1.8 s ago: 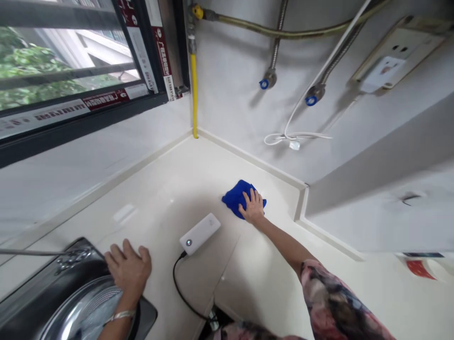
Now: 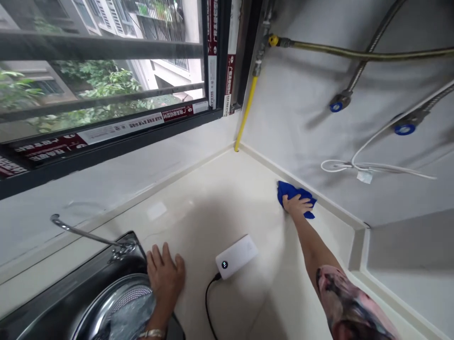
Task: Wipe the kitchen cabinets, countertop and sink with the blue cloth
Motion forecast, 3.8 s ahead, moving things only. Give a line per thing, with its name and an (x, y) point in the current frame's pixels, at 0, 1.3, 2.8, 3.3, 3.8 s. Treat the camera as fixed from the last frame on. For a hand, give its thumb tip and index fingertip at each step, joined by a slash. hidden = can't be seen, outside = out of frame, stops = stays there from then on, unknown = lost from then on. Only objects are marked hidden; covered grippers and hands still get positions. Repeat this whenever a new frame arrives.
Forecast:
blue cloth: (295, 198) (281, 216) (319, 312) outside outside
right hand: (286, 196)/(301, 197) (275, 223)/(283, 211) (308, 324)/(324, 298) outside outside

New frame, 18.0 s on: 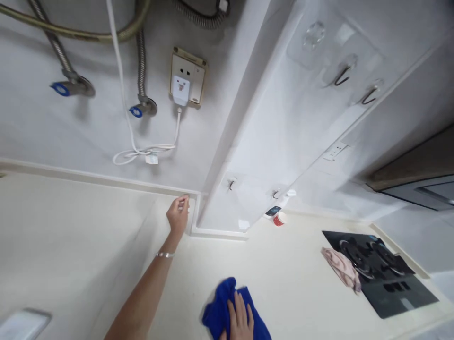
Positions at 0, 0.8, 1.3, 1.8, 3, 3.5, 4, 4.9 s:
blue cloth: (233, 312) (224, 319) (224, 319) (224, 319) (224, 319) hidden hidden hidden
small metal hook: (187, 197) (251, 267) (285, 197) (284, 146) (278, 179) (313, 66) (303, 42) (302, 41)
left hand: (188, 198)/(188, 198) (243, 270)/(249, 270) (227, 259)/(227, 247) (206, 260)/(210, 254) (289, 183)/(274, 185) (283, 37)/(285, 34) (278, 54)/(284, 47) (290, 53)/(295, 39)
right hand: (222, 325)/(221, 296) (256, 278)/(248, 264) (297, 202)/(280, 201) (291, 141)/(281, 148) (276, 202)/(268, 198) (332, 45)/(319, 68) (312, 32)/(295, 50) (314, 24)/(289, 47)

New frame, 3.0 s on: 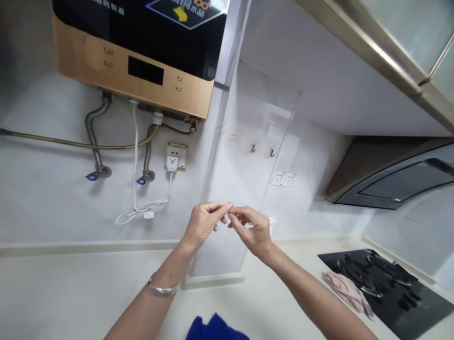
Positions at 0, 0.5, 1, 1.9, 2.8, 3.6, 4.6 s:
small metal hook: (230, 205) (235, 153) (230, 143) stops
left hand: (233, 205)/(233, 210) (220, 145)/(222, 142) (222, 147)/(225, 144) (226, 147)/(228, 141) (229, 143)/(228, 141) (228, 146)/(229, 141) (229, 147)/(231, 140)
right hand: (230, 216)/(227, 216) (236, 149)/(238, 153) (230, 142)/(229, 145) (230, 140)/(226, 145) (232, 140)/(227, 145) stops

